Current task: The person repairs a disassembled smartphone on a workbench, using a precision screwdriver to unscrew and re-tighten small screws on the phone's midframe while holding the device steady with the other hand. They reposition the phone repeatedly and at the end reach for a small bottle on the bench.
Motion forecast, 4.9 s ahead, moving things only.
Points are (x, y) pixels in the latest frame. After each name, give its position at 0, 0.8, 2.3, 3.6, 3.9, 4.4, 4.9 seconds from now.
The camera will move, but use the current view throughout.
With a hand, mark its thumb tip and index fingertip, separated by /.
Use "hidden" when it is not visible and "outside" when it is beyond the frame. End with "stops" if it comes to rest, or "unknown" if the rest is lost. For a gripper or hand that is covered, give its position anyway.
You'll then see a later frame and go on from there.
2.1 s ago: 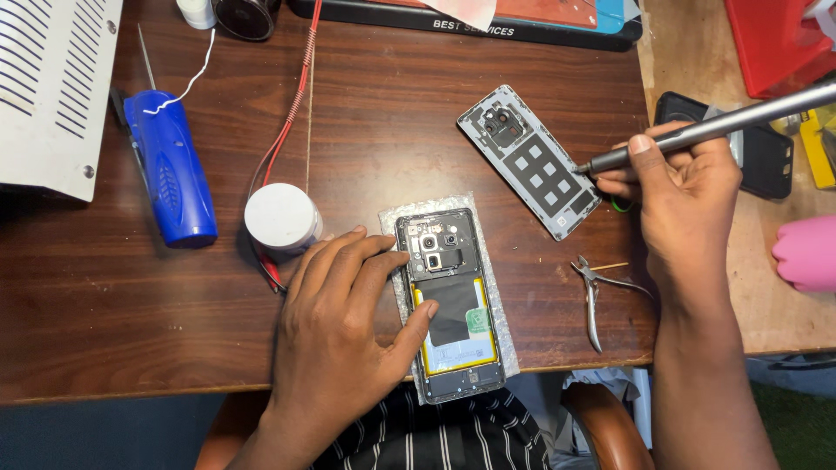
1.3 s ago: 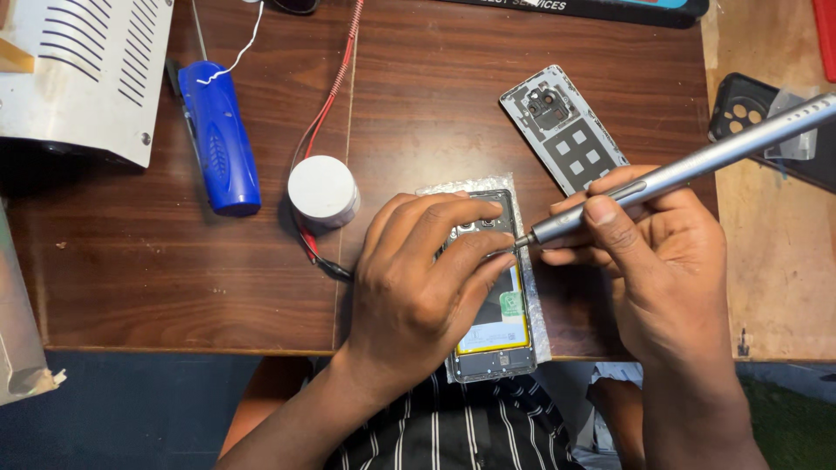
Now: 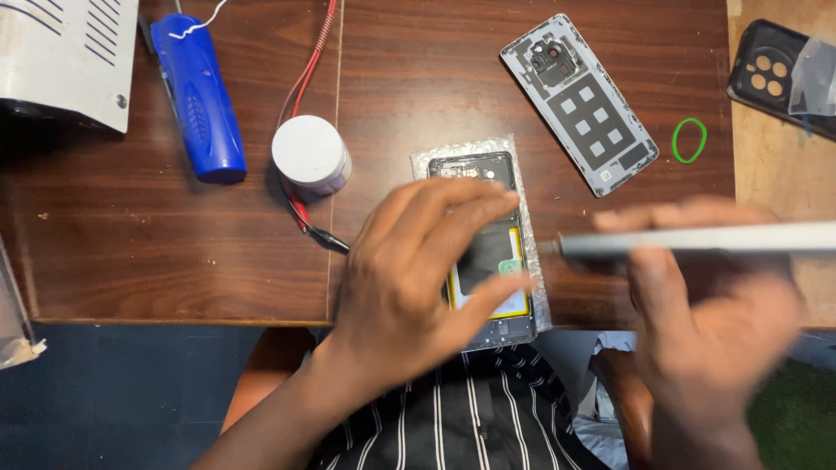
silver pen-style precision screwdriver: (712, 240) (712, 372) (713, 399) (716, 236) (692, 246) (676, 249) (674, 269)
opened smartphone with exposed battery: (482, 251) (484, 233) (488, 232) (482, 267) stops
left hand: (528, 287)/(508, 210) (501, 341)/(490, 260) (502, 343)/(491, 261) (481, 278)/(473, 259) (500, 282)/(485, 249) (497, 276)/(486, 255) (492, 281)/(486, 265)
right hand: (639, 241)/(661, 221) (599, 343)/(629, 319) (580, 352)/(597, 333) (651, 232)/(663, 216) (636, 244)/(642, 227) (609, 255)/(616, 239) (590, 272)/(605, 257)

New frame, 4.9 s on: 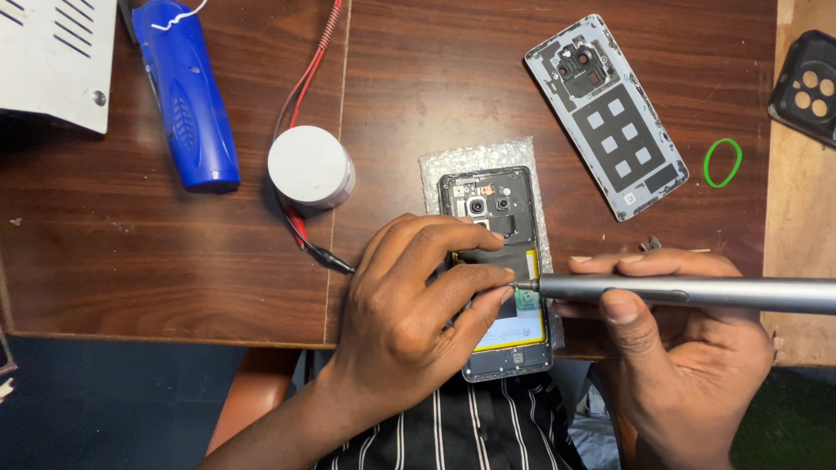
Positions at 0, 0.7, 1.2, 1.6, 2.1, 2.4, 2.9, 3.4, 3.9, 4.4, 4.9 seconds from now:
silver pen-style precision screwdriver: (699, 292) (689, 266) (684, 224) (681, 217) (686, 218) (685, 206) (710, 217) (717, 232) (747, 206) outside outside
left hand: (502, 293)/(497, 277) (484, 277)/(484, 204) (490, 275)/(490, 197) (494, 275)/(496, 198) (494, 273)/(492, 209) (497, 269)/(490, 241) (487, 262)/(476, 202) (491, 268)/(481, 248) (491, 272)/(485, 243) (500, 275)/(469, 171) (512, 280)/(462, 165)
right hand: (607, 289)/(624, 273) (580, 264)/(607, 235) (545, 256)/(553, 229) (554, 249)/(565, 227) (550, 249)/(552, 225) (546, 243)/(550, 217) (617, 221)/(645, 191) (615, 235)/(645, 205) (662, 205)/(686, 178) (686, 86)/(712, 54) (735, 50)/(753, 24)

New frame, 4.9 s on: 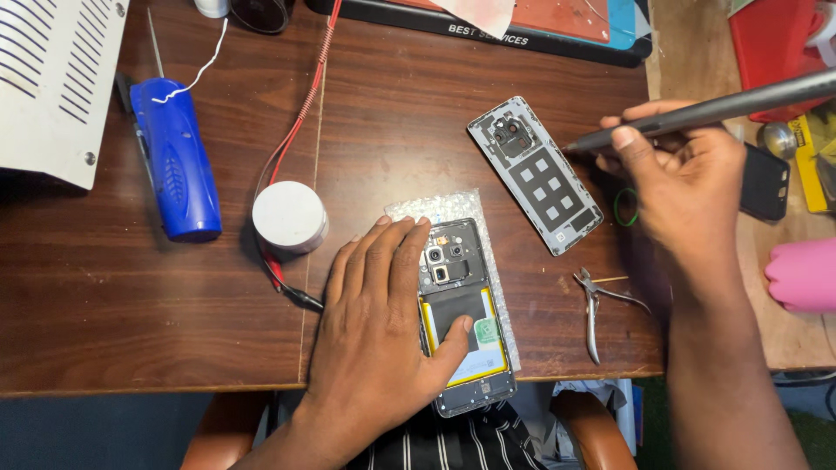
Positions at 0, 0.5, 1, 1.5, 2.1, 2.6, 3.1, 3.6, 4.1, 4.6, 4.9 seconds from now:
silver pen-style precision screwdriver: (712, 111) (706, 106) (703, 107) (732, 183) (700, 214) (615, 247) (614, 237) (609, 221) (646, 138) (617, 99) (601, 139)
left hand: (465, 323)/(415, 222) (464, 322)/(417, 222) (462, 319)/(412, 217) (460, 324)/(409, 223) (448, 309)/(434, 259) (451, 306)/(441, 286) (445, 303)/(438, 292) (445, 301)/(436, 288) (456, 204)/(439, 192) (442, 183)/(432, 174) (440, 209)/(427, 198)
right hand: (620, 130)/(629, 112) (611, 127)/(620, 108) (610, 131)/(618, 116) (652, 196)/(661, 181) (646, 215)/(648, 200) (554, 264)/(551, 240) (543, 260)/(539, 237) (538, 245)/(531, 230) (552, 156)/(548, 147) (520, 136)/(527, 116) (515, 171)/(523, 150)

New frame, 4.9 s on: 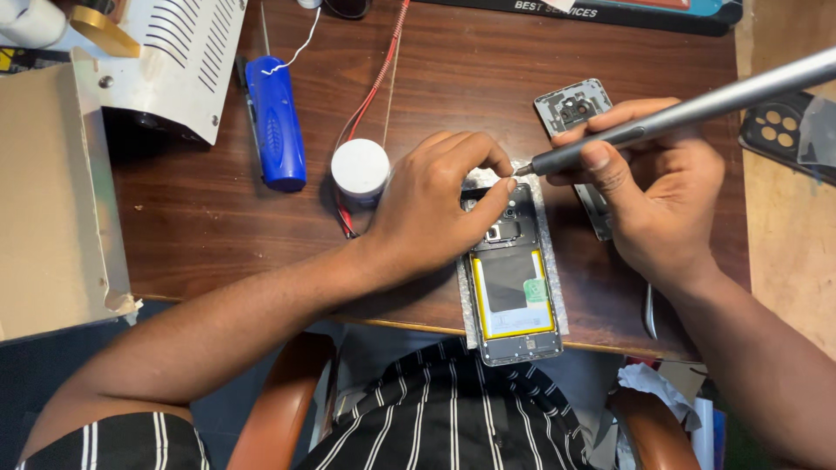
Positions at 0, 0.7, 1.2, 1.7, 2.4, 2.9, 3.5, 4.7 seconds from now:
silver pen-style precision screwdriver: (686, 114) (698, 117) (692, 120) (647, 144) (659, 151) (609, 154) (616, 148) (765, 61)
left hand: (508, 185)/(496, 175) (513, 193)/(499, 181) (460, 151)/(492, 117) (480, 274)/(489, 180) (479, 294)/(488, 200) (480, 287)/(494, 194) stops
right hand: (587, 148)/(598, 128) (584, 162)/(593, 136) (571, 166)/(582, 139) (550, 187)/(555, 165) (555, 199)/(560, 174) (532, 208)/(532, 186) (535, 205)/(533, 184) (680, 118)/(693, 100)

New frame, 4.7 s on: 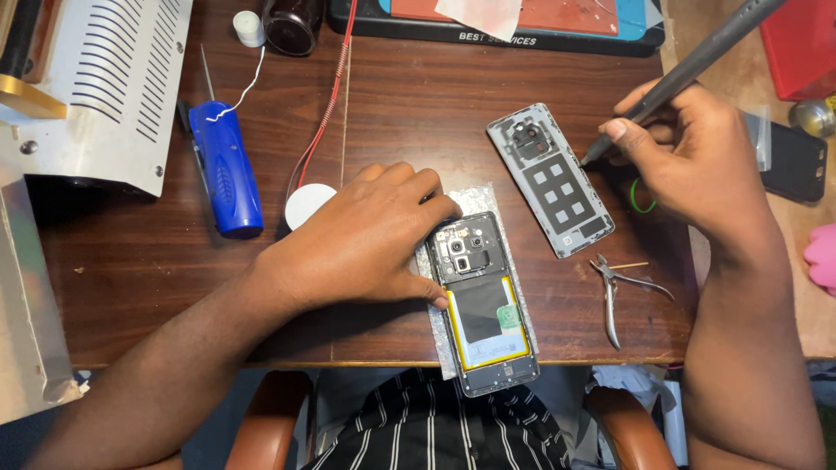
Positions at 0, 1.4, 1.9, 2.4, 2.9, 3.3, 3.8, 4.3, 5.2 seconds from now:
silver pen-style precision screwdriver: (682, 73) (592, 121) (613, 116) (638, 121) (613, 167) (578, 192) (553, 184) (499, 173) (512, 177)
left hand: (441, 309)/(448, 213) (477, 229)/(466, 201) (475, 220)/(455, 215) (470, 210)/(452, 206) (414, 258)/(424, 192) (430, 267)/(436, 211) stops
right hand: (615, 127)/(625, 111) (551, 149)/(535, 138) (550, 155)/(543, 137) (543, 163)/(548, 149) (514, 213)/(526, 185) (480, 236)/(482, 214) (466, 238)/(469, 219) (457, 243)/(448, 215) (458, 242)/(449, 216)

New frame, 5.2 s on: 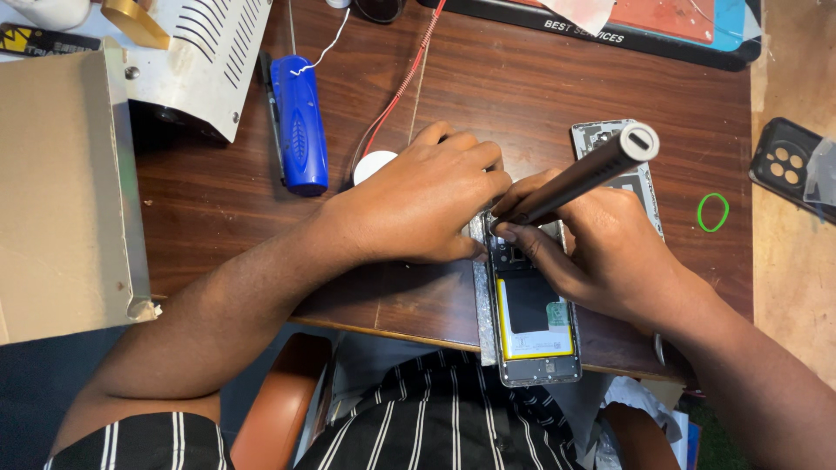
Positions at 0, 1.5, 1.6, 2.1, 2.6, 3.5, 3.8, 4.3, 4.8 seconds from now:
silver pen-style precision screwdriver: (581, 178) (815, 117) (766, 110) (680, 116) (699, 120) (718, 118) (732, 123) (732, 137) (732, 145)
left hand: (476, 253)/(493, 199) (499, 234)/(516, 182) (526, 207)/(548, 166) (533, 193)/(538, 170) (536, 176)/(537, 158) (538, 171)/(526, 162) (541, 190)/(519, 180) (539, 194)/(516, 186) (539, 193)/(514, 185)
right hand: (512, 235)/(508, 207) (714, 139)/(713, 129) (680, 137)/(672, 128) (630, 123)/(606, 133) (644, 125)/(621, 126) (669, 120)/(643, 120) (660, 134)/(643, 134) (641, 156)/(644, 147) (640, 160)/(651, 137)

